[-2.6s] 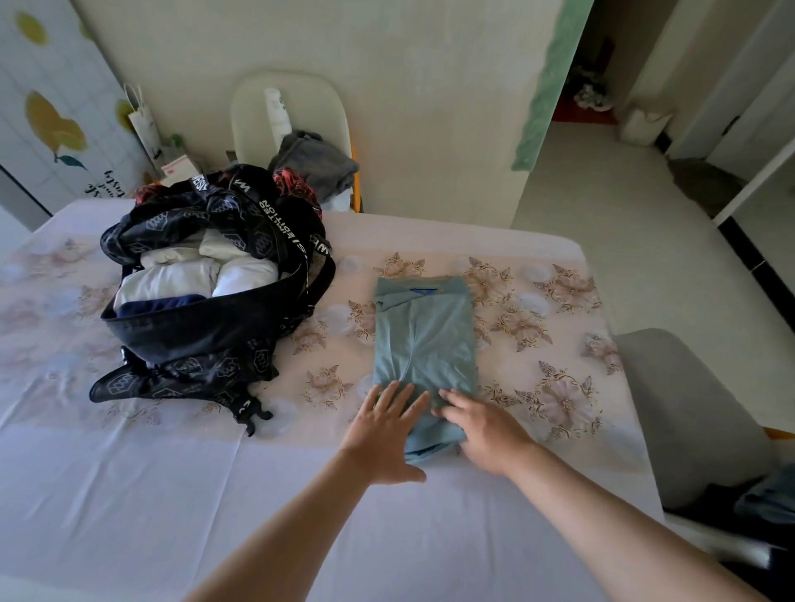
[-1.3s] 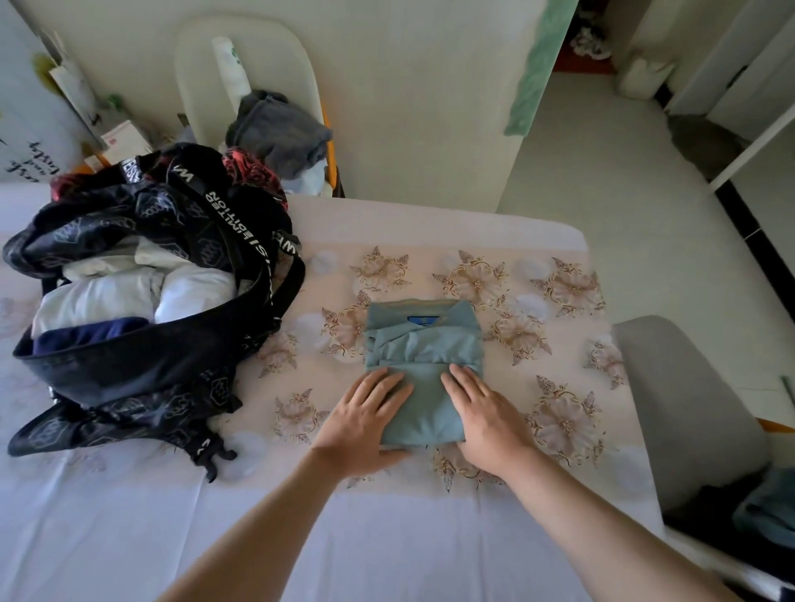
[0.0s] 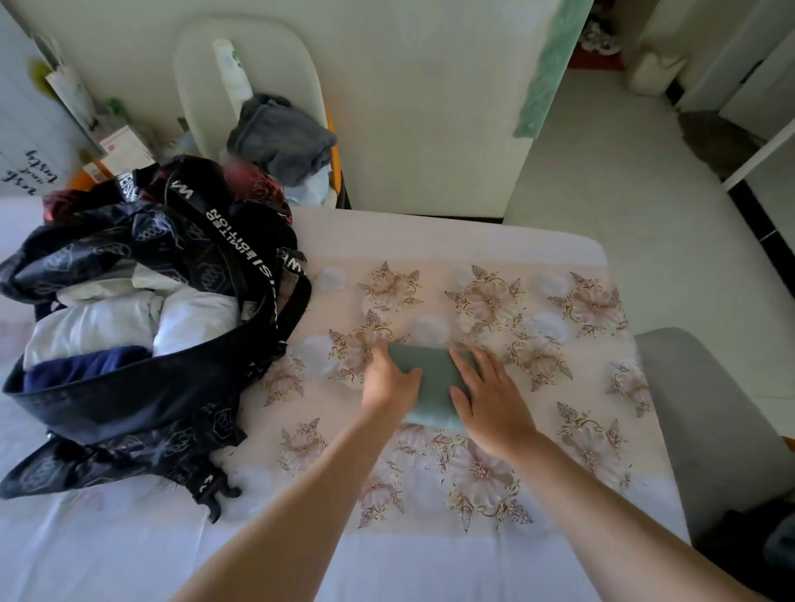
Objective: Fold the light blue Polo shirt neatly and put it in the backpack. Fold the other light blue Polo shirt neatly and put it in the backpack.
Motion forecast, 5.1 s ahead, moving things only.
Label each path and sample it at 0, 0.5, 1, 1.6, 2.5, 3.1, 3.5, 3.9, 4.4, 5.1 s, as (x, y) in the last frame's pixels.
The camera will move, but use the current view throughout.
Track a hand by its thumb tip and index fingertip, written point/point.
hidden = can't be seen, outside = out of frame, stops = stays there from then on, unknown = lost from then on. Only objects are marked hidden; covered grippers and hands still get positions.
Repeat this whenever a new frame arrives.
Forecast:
light blue-green polo shirt: (430, 385) (442, 428) (367, 436) (142, 331) (167, 313) (205, 318) (191, 301) (133, 299) (133, 300) (108, 309)
left hand: (416, 367)/(384, 339) (446, 440)/(437, 410) (325, 496)/(333, 455) outside/(26, 284) (5, 183)/(10, 196) (46, 222)/(72, 201) (23, 198)/(53, 179) (13, 256)/(21, 216) outside/(22, 207) (55, 218)/(76, 193)
right hand: (457, 383)/(458, 348) (473, 449)/(454, 368) (384, 471)/(379, 454) (68, 310)/(44, 279) (123, 287)/(158, 271) (67, 307)/(79, 265) (57, 291)/(85, 273) (88, 363)/(26, 292) (6, 362)/(18, 300) (117, 276)/(122, 270)

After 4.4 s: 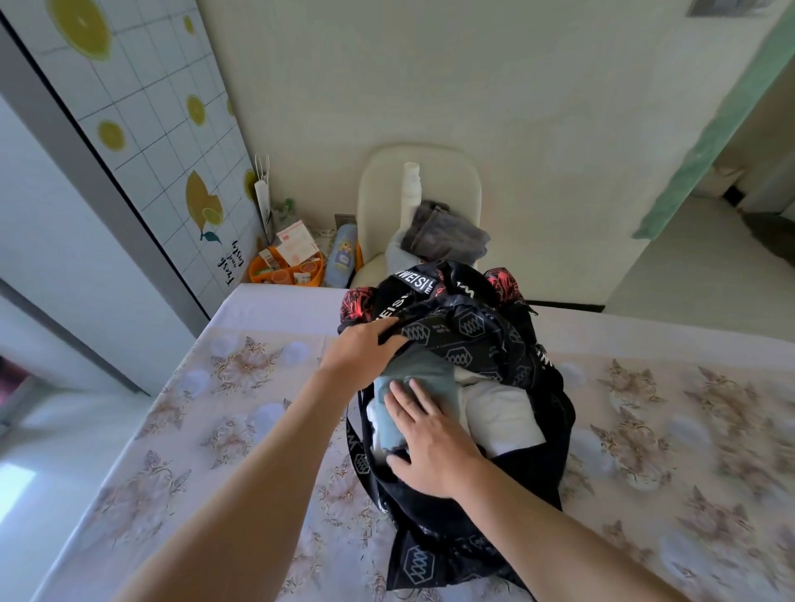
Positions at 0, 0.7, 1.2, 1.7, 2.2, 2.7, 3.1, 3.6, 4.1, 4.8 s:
light blue-green polo shirt: (416, 389) (405, 406) stops
light blue polo shirt with striped collar: outside outside outside outside outside outside outside outside outside (792, 473)
left hand: (401, 331)/(399, 313) (531, 338)/(522, 315) outside outside outside outside outside outside (707, 469)/(683, 421) (652, 371)/(639, 346)
right hand: (389, 449)/(387, 391) (557, 385)/(545, 378) outside outside outside outside outside outside outside (769, 355)/(756, 347)

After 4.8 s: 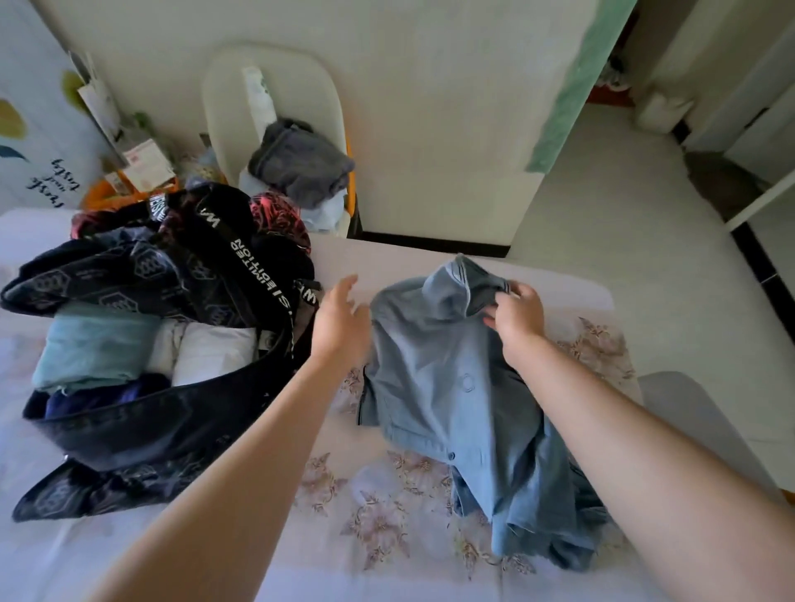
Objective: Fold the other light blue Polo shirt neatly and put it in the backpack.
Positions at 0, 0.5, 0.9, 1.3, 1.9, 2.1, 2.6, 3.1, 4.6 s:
light blue polo shirt with striped collar: (466, 410) (470, 410) (494, 426) (526, 426) (523, 423) (505, 437) (459, 429) (443, 452) (421, 493)
left hand: (357, 306)/(357, 280) (428, 427)/(433, 412) (474, 459)/(468, 405) (462, 368)/(475, 340) (430, 387)/(447, 388) (365, 358)/(375, 356) (394, 459)/(416, 446) (402, 453)/(430, 423) (328, 388)/(335, 386)
right hand: (493, 291)/(496, 283) (478, 495)/(490, 416) (557, 440)/(533, 439) (616, 424)/(598, 387) (535, 428)/(551, 452) (441, 435)/(452, 458) (522, 452)/(523, 399) (470, 500)/(485, 500) (430, 377)/(427, 359)

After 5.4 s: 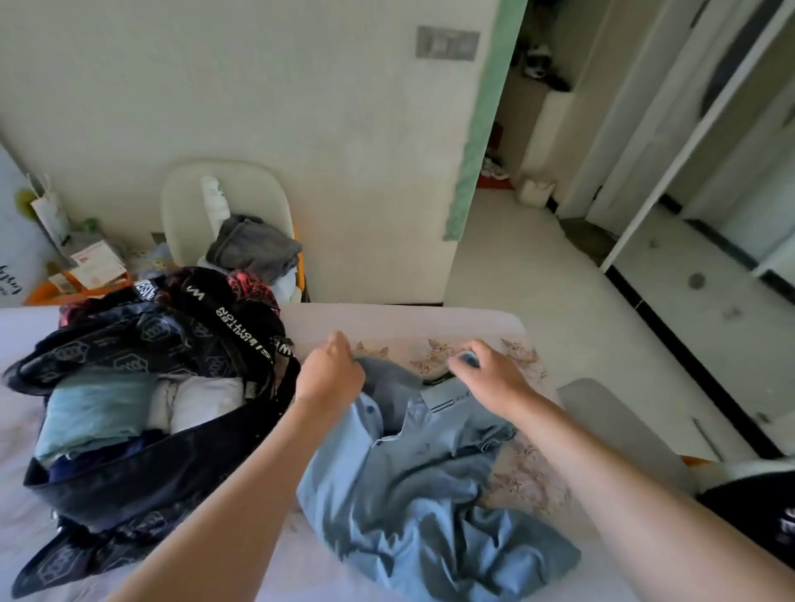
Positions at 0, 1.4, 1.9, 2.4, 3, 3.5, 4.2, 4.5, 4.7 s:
light blue polo shirt with striped collar: (416, 484) (459, 331) (424, 398) (422, 399) (414, 421) (424, 415) (421, 429) (409, 417) (407, 423)
left hand: (338, 364)/(344, 355) outside (359, 201)/(357, 210) (375, 292)/(376, 297) (427, 362)/(425, 337) (469, 394)/(463, 366) (336, 381)/(323, 379) (304, 330)/(310, 321) (317, 346)/(324, 327)
right hand: (452, 360)/(453, 362) outside/(658, 49) (539, 225)/(549, 247) (479, 299)/(485, 317) (486, 365)/(488, 353) (512, 363)/(521, 361) (396, 411)/(381, 371) (389, 408)/(382, 365) (386, 405)/(379, 367)

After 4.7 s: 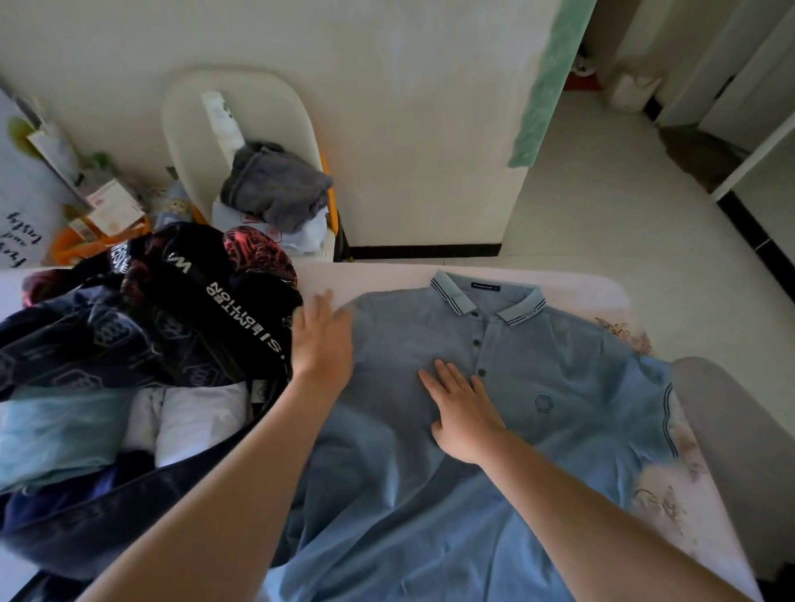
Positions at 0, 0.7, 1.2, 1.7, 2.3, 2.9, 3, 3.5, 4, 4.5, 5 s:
light blue polo shirt with striped collar: (460, 447) (456, 469) (469, 503) (482, 464) (498, 503) outside outside (508, 492) (487, 444) (478, 434) (473, 429)
left hand: (340, 336)/(349, 309) outside/(416, 564) (403, 547)/(403, 548) (418, 566)/(432, 504) (338, 549)/(360, 538) outside outside (443, 431)/(441, 417) (408, 466)/(437, 455) (397, 398)/(380, 425) (379, 340)/(367, 343)
right hand: (432, 417)/(424, 364) outside/(514, 597) (612, 570)/(602, 571) outside/(537, 562) (657, 558)/(642, 576) outside outside (668, 415)/(654, 432) (562, 440)/(523, 415) (500, 364)/(489, 353) (520, 322)/(522, 327)

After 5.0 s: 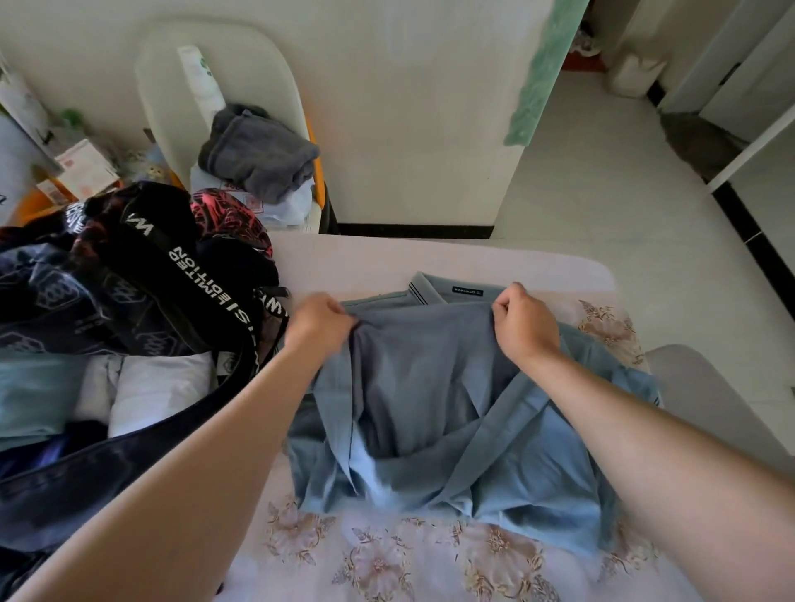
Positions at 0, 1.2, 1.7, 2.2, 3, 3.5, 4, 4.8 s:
light blue polo shirt with striped collar: (447, 410) (472, 505) (469, 573) (471, 559) (445, 531) (462, 534) (498, 525) (479, 535)
left hand: (354, 315)/(342, 318) outside (323, 590)/(384, 561) (317, 496)/(319, 489) (343, 510)/(342, 459) (465, 490)/(473, 445) (569, 394)/(554, 392) (568, 483)/(577, 477)
right hand: (502, 302)/(503, 307) outside (569, 542)/(507, 508) (564, 447)/(548, 444) (437, 499)/(433, 450) (609, 540)/(616, 520) (601, 538)/(615, 506) (653, 584)/(663, 555)

